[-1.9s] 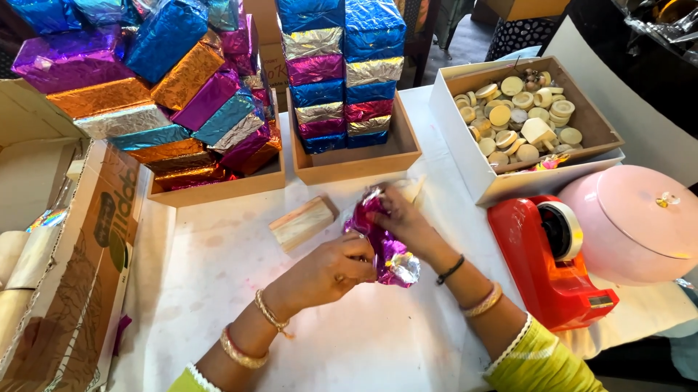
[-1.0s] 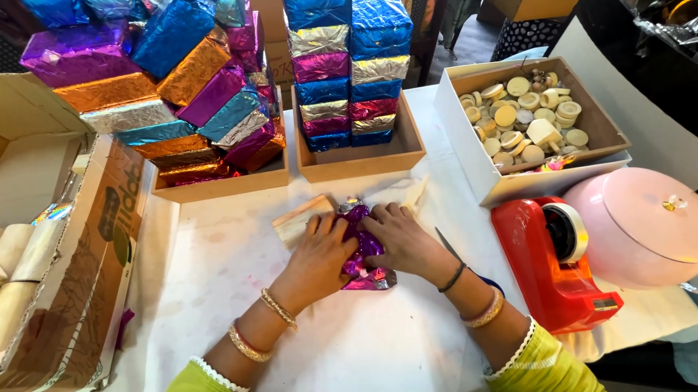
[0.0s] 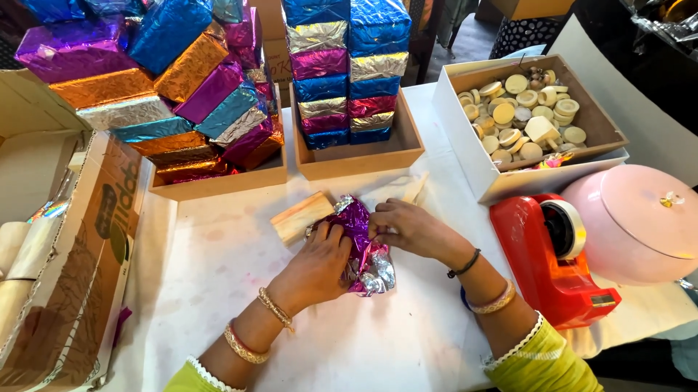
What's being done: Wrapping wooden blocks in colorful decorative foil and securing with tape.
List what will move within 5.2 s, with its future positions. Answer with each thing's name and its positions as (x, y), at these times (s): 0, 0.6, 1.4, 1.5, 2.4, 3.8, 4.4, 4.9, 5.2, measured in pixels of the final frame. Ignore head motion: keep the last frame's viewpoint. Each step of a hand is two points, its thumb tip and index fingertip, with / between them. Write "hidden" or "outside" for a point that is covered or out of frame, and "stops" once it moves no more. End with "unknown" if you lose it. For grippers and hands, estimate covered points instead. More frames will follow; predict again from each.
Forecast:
purple and silver foil sheet: (361, 246) (360, 245) (355, 234) (356, 235) (365, 217) (378, 245) stops
left hand: (352, 283)/(345, 247) (349, 284)/(346, 251) (360, 278)/(354, 251) (363, 283)/(354, 250) (374, 257)/(365, 251) (341, 224)/(352, 218) (332, 217)/(342, 206) (331, 213)/(337, 206) (327, 213)/(334, 205)
right hand: (376, 242)/(377, 237) (377, 237)/(380, 230) (374, 234)/(375, 225) (374, 234)/(374, 225) (378, 218)/(382, 211) (373, 210)/(378, 167) (387, 192)/(386, 187) (384, 198)/(386, 189) (380, 196)/(382, 196)

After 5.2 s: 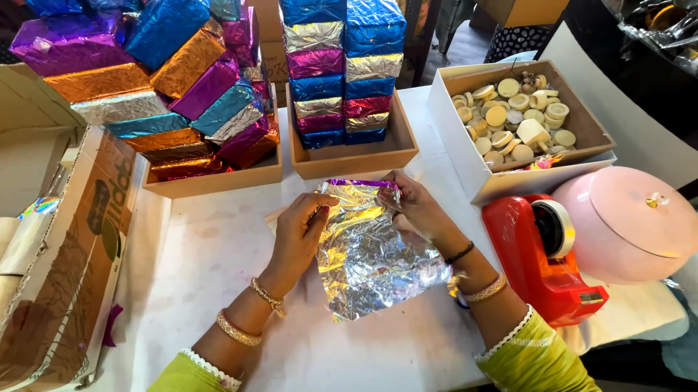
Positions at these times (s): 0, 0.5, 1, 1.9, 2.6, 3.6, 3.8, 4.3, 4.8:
purple and silver foil sheet: (374, 248) (371, 252) (361, 246) (355, 243) (360, 247) (296, 239) (296, 240) (308, 237) (323, 232)
left hand: (327, 211)/(334, 204) (329, 217)/(336, 210) (317, 213)/(327, 200) (311, 208)/(316, 198) (330, 225)/(330, 201) (325, 219)/(321, 199) (324, 227)/(317, 201) (315, 233)/(321, 207) (293, 231)/(289, 205)
right hand: (379, 196)/(381, 196) (378, 200)/(378, 197) (370, 205)/(372, 193) (374, 210)/(373, 193) (372, 213)/(366, 196) (345, 250)/(340, 210) (318, 296)/(303, 246) (313, 287)/(295, 259) (363, 230)/(360, 217)

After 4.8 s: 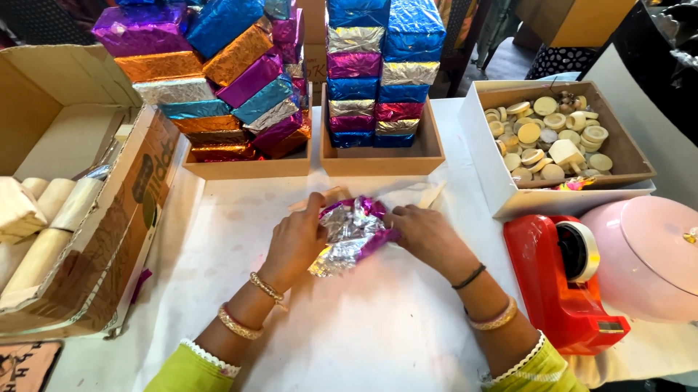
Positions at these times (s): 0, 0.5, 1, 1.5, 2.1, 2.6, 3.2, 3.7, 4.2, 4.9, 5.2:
purple and silver foil sheet: (351, 233) (339, 257) (307, 256) (327, 260) (328, 263) (319, 264) (324, 272) (358, 259) (358, 269) (341, 269) (338, 267)
rectangular wooden block: (330, 198) (330, 198) (330, 198) (325, 217) (349, 190) (351, 197) stops
blue-handled scissors: (472, 309) (472, 309) (472, 309) (472, 309) (472, 309) (472, 309) (472, 309) (472, 309) (472, 309) (487, 305) (485, 313)
left hand: (322, 229)/(321, 203) (301, 249)/(302, 226) (363, 294)/(358, 255) (348, 290)/(351, 267) (345, 295)/(350, 263) (350, 301)/(358, 285) (354, 314)/(364, 299) (364, 314)/(373, 298) (359, 321)/(370, 283) (392, 302)/(394, 274) (405, 314)/(409, 276)
right hand: (390, 235)/(388, 222) (380, 236)/(395, 244) (397, 240)/(404, 222) (361, 214)/(362, 192) (350, 212)/(356, 177) (355, 237)/(356, 228) (359, 297)/(350, 262) (397, 248)/(388, 229) (414, 241)/(410, 221) (481, 306)/(480, 288) (493, 332)/(488, 294)

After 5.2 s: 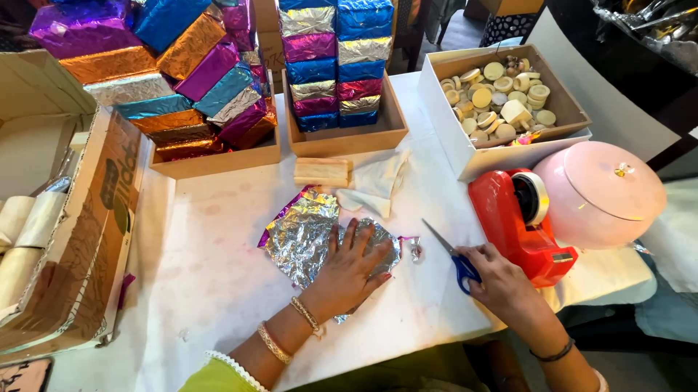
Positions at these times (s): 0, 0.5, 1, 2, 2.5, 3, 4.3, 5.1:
purple and silver foil sheet: (318, 242) (317, 242) (317, 243) (320, 249) (321, 251) (320, 251) (324, 250) (345, 230)
blue-handled scissors: (456, 258) (455, 292) (432, 284) (427, 280) (427, 279) (424, 277) hidden hidden
small foil scrap: hidden hidden hidden (410, 233) (410, 233) (410, 233) (384, 206) outside
left hand: (387, 277)/(388, 241) (389, 279)/(389, 242) (391, 279)/(390, 241) (388, 280)/(406, 240) (390, 282)/(405, 234) (391, 286)/(403, 230) (389, 266)/(385, 204) outside
right hand: (468, 282)/(461, 248) (461, 323)/(456, 287) (433, 302)/(437, 297) (426, 298)/(432, 291) (425, 297)/(435, 291) (424, 296)/(434, 287) (387, 232)/(386, 215) (391, 217)/(385, 205)

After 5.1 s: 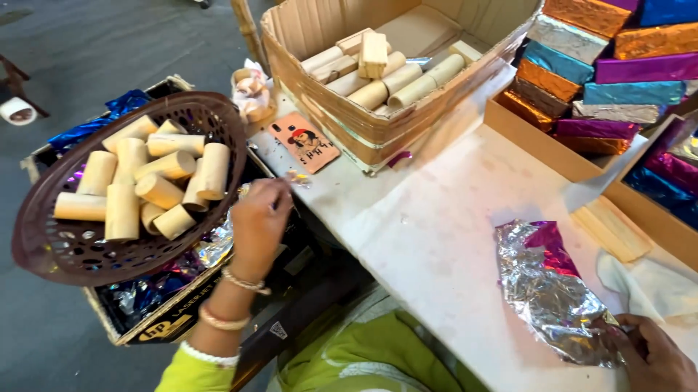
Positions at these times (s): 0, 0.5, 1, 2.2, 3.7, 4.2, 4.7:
purple and silver foil sheet: (549, 292) (544, 294) (537, 298) (574, 316) (574, 286) (554, 264) (545, 261)
rectangular wooden block: (611, 226) (611, 226) (611, 226) (611, 226) (634, 233) (614, 244) (586, 244)
left hand: (289, 192)/(286, 189) (282, 211)/(294, 198) (286, 212)/(267, 208) (558, 280)/(598, 276) (551, 272)/(561, 264) (547, 251)/(551, 235) (534, 241)/(542, 224)
right hand: (613, 334)/(618, 320) (614, 337)/(620, 326) (605, 338)/(611, 326) (672, 336)/(669, 324) (643, 256)/(651, 247) (622, 255)/(647, 241) (578, 268)/(605, 239)

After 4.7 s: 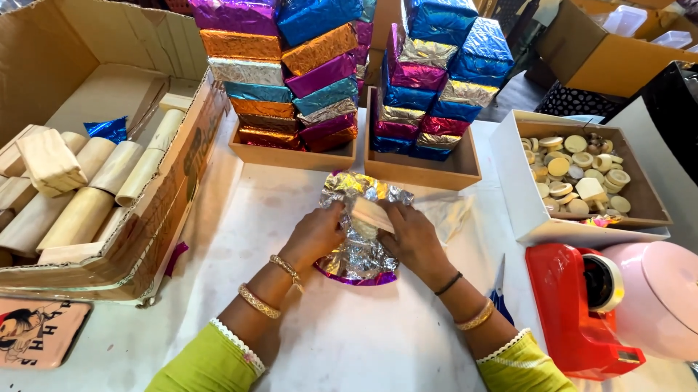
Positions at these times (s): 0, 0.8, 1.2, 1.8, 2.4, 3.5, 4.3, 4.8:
purple and silver foil sheet: (360, 242) (358, 217) (353, 235) (354, 242) (353, 245) (358, 243) (361, 239) (367, 227)
left hand: (342, 232)/(339, 213) (328, 228)/(334, 208) (338, 215)/(336, 201) (344, 239)/(355, 199) (346, 241)/(355, 201) (346, 237)/(351, 227) (350, 240)/(343, 234) (356, 231)/(342, 234)
right hand: (380, 236)/(379, 203) (375, 240)/(378, 204) (371, 249)/(374, 204) (381, 250)/(382, 204) (393, 211)/(398, 182) (399, 234)/(397, 225) (367, 289)/(369, 265) (384, 231)/(387, 223)

